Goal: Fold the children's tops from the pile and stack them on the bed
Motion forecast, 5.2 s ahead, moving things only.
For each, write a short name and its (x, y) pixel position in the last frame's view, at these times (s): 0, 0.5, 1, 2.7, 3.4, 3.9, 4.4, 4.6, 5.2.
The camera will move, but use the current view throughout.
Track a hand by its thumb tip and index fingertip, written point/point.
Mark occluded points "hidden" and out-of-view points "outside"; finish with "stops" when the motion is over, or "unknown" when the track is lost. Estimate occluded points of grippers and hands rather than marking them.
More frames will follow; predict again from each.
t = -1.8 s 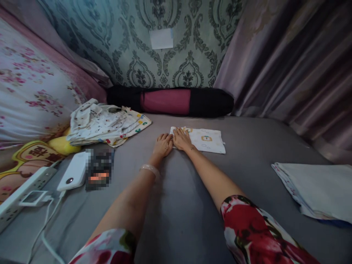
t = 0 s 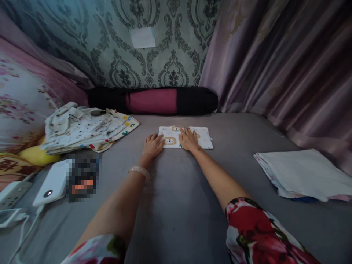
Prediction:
white lion-print cloth: (185, 137) (185, 137) (184, 138) (184, 138) (186, 128) (187, 154) (186, 158) (186, 157) (186, 155)
left hand: (163, 141)/(162, 135) (163, 140)/(162, 135) (163, 141)/(162, 135) (167, 129)/(168, 127) (161, 121)/(164, 118) (158, 159)/(167, 154) (156, 172)/(164, 168) (168, 158)/(169, 156) (183, 150)/(183, 146)
right hand: (179, 135)/(181, 129) (189, 134)/(191, 129) (190, 135)/(191, 130) (198, 131)/(198, 128) (210, 121)/(206, 118) (216, 159)/(209, 156) (216, 172)/(207, 167) (204, 159)/(199, 158) (185, 152)/(184, 144)

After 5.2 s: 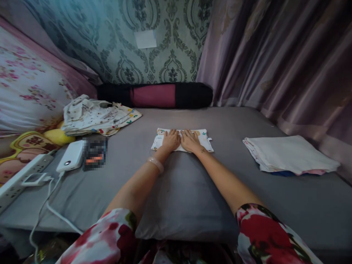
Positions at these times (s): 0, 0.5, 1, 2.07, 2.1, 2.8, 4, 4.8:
left hand: (179, 136)/(180, 133) (179, 136)/(178, 132) (175, 135)/(170, 131) (166, 135)/(164, 131) (166, 135)/(164, 131) (176, 137)/(173, 132) (178, 137)/(176, 133) (158, 138)/(159, 134)
right hand: (181, 137)/(181, 131) (183, 137)/(183, 131) (186, 136)/(191, 131) (198, 136)/(201, 131) (198, 135)/(201, 131) (189, 136)/(191, 132) (182, 137)/(183, 132) (175, 136)/(176, 132)

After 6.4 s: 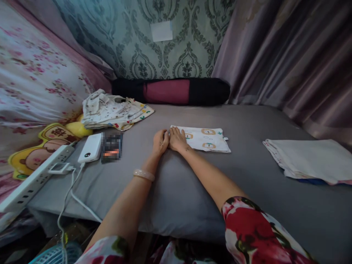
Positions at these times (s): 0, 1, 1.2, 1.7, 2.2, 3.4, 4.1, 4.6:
left hand: (167, 133)/(168, 131) (177, 141)/(179, 135) (178, 141)/(180, 135) (180, 143)/(179, 134) (180, 143)/(179, 135) (179, 143)/(178, 135) (170, 133)/(167, 135) (174, 134)/(169, 136)
right hand: (169, 135)/(171, 128) (179, 136)/(179, 130) (180, 136)/(179, 130) (191, 135)/(191, 129) (195, 134)/(196, 129) (210, 136)/(213, 131) (227, 136)/(225, 137) (217, 136)/(216, 135)

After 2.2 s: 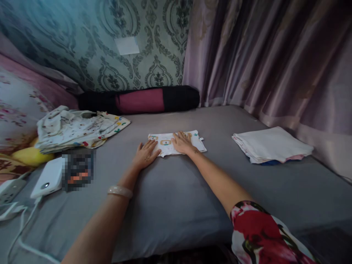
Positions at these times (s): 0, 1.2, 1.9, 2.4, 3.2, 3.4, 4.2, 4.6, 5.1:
white lion-print cloth: (176, 143) (175, 144) (176, 145) (175, 145) (222, 130) (256, 133) (274, 143) (270, 143) (268, 144)
left hand: (159, 150)/(158, 142) (158, 150)/(157, 142) (148, 142)/(145, 144) (152, 142)/(148, 145) (205, 129)/(199, 131) (236, 132)/(230, 135) (262, 144)/(252, 147) (263, 149)/(253, 151) (258, 152)/(251, 152)
right hand: (172, 139)/(174, 134) (187, 139)/(189, 133) (202, 136)/(201, 137) (194, 137)/(193, 137) (238, 113)/(238, 115) (274, 116)/(271, 117) (307, 131)/(302, 127) (299, 136)/(296, 131) (294, 139)/(291, 140)

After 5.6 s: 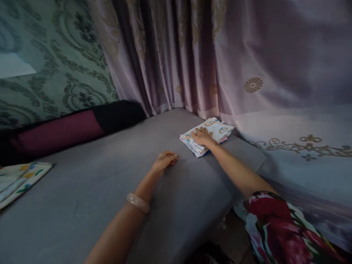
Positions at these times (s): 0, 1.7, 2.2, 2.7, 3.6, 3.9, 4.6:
left hand: (178, 155)/(176, 156) outside unknown
right hand: (192, 132)/(196, 131) (126, 171)/(124, 167) (125, 171)/(122, 168) (124, 171)/(123, 168) (110, 172)/(107, 176) (85, 185)/(86, 185) unknown

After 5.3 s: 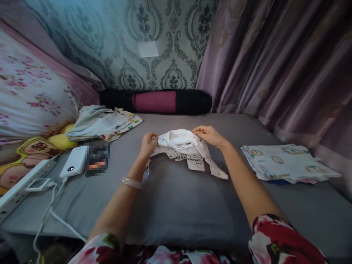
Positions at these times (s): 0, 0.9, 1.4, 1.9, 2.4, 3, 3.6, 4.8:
white dotted baby top: (184, 149) (187, 151) (192, 150) (189, 150) (185, 147) (186, 148) (187, 148) (186, 123)
left hand: (158, 137)/(159, 137) (191, 140)/(188, 141) (190, 136)/(189, 137) (190, 139)/(193, 136) (164, 136)/(167, 132) (171, 139)/(176, 133) (172, 138)/(174, 138) (164, 99)/(166, 102)
right hand: (193, 132)/(192, 134) (195, 135)/(192, 130) (209, 139)/(205, 135) (192, 138)/(189, 136) (195, 135)/(194, 135) (197, 134)/(197, 134) (203, 134)/(202, 134) (209, 97)/(203, 98)

